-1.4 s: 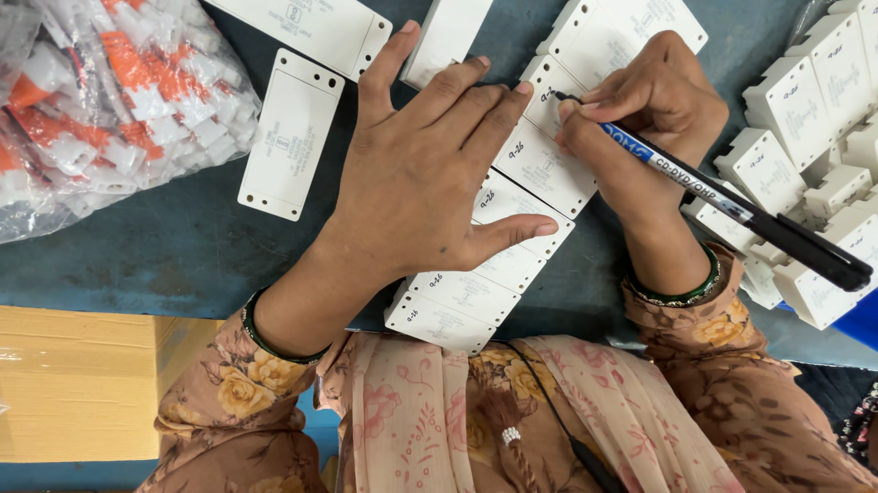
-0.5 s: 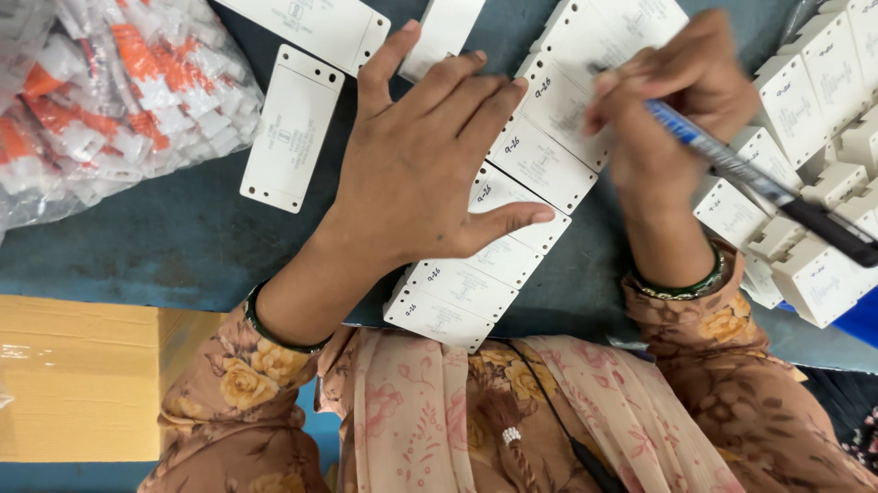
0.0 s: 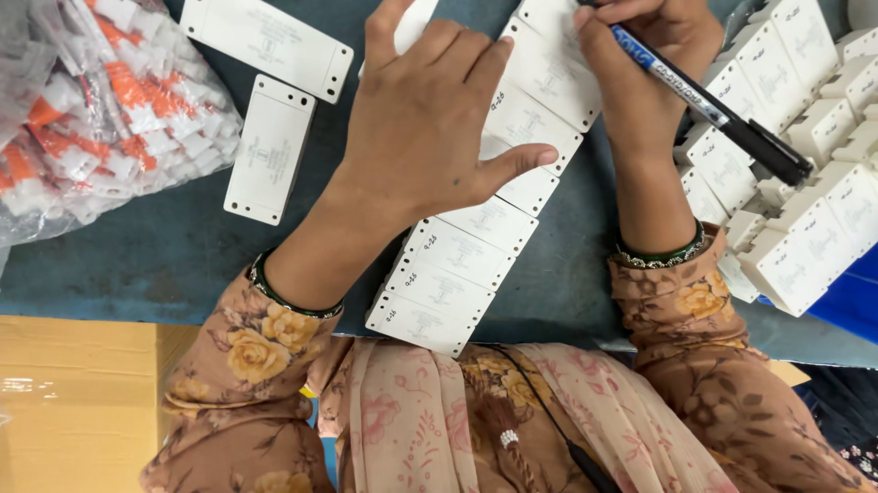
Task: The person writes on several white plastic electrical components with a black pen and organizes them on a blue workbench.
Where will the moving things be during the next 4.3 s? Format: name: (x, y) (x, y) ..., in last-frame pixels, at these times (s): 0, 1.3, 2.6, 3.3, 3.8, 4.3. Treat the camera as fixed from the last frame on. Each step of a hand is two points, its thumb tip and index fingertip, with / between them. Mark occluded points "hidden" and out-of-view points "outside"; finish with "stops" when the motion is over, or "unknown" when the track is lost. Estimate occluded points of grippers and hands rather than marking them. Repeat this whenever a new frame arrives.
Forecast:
black marker pen with blue label: (700, 99) (666, 184) (670, 183) (670, 179) (709, 149) (696, 100)
left hand: (547, 161)/(492, 47) (526, 180)/(500, 82) (524, 181)/(497, 85) (523, 182)/(497, 85) (526, 177)/(500, 72) (490, 55)/(508, 18)
right hand: (584, 12)/(603, 19) (541, 121)/(569, 136) (545, 115)/(570, 131) (550, 113)/(576, 127) (579, 85)/(607, 98) (556, 34)/(583, 50)

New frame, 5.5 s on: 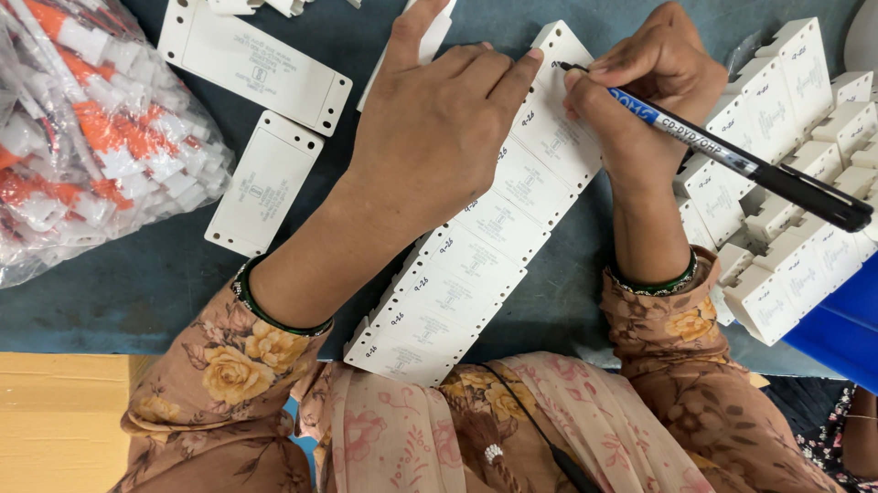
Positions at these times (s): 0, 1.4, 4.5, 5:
row of white plastic components: (497, 212) (497, 212) outside outside
left hand: (490, 97)/(519, 54) (487, 98)/(513, 56) (581, 122)/outside outside
right hand: (578, 71)/(602, 85) (581, 61)/(606, 79) outside unknown

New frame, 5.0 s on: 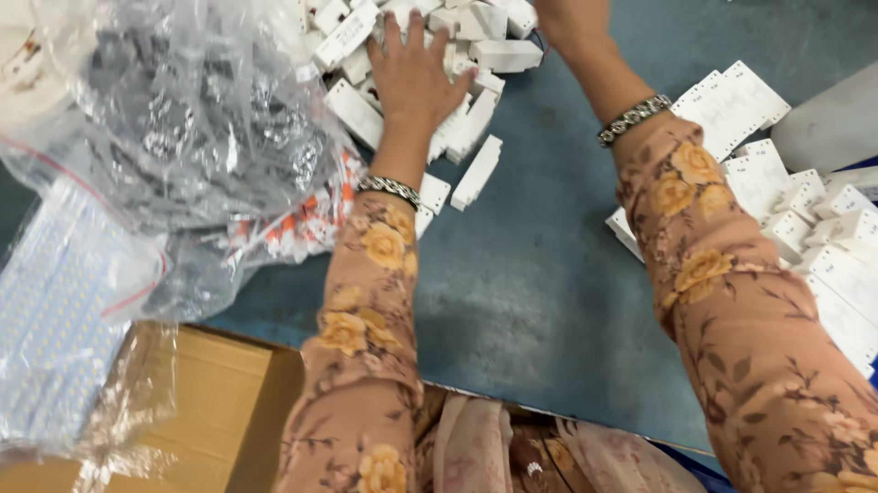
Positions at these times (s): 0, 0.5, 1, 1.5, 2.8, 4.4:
black marker pen with blue label: hidden (491, 2) (580, 74) (570, 25) (617, 65) hidden
white plastic component: (476, 173) (476, 173) (498, 254) (521, 354) stops
white plastic component: (472, 126) (472, 126) (493, 234) (502, 249) (502, 249) (479, 277)
white plastic component: hidden hidden (428, 162) (454, 192) (454, 192) hidden
white plastic component: hidden hidden (534, 213) (546, 226) stops
left hand: (476, 68)/(442, 21) (495, 100)/(478, 53) (530, 208)/(532, 184) (505, 354)/(504, 318) (485, 336)/(483, 317) (477, 305)/(460, 263)

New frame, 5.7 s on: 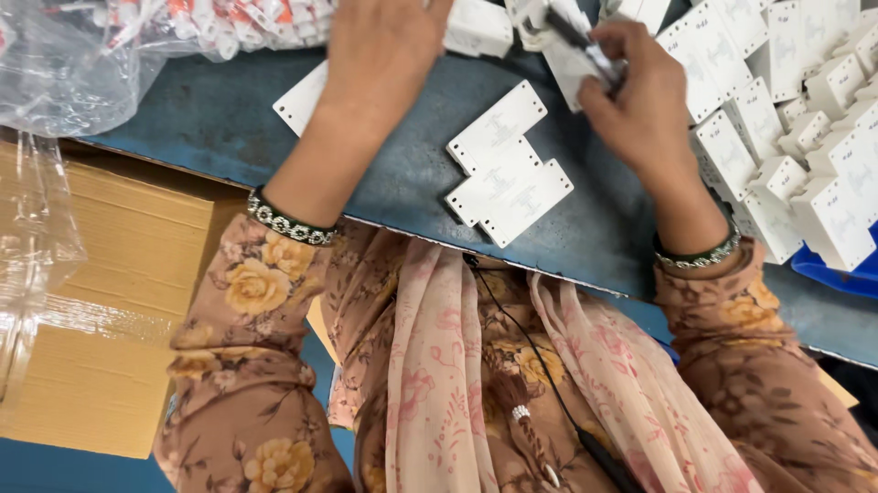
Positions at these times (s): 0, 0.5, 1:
black marker pen with blue label: (583, 45) (666, 73) (822, 7)
white plastic component: hidden (483, 93) (465, 84)
white plastic component: (572, 71) (608, 126) (601, 133)
right hand: (588, 80)/(600, 38) (653, 126)/(634, 112) (765, 58)/(738, 51)

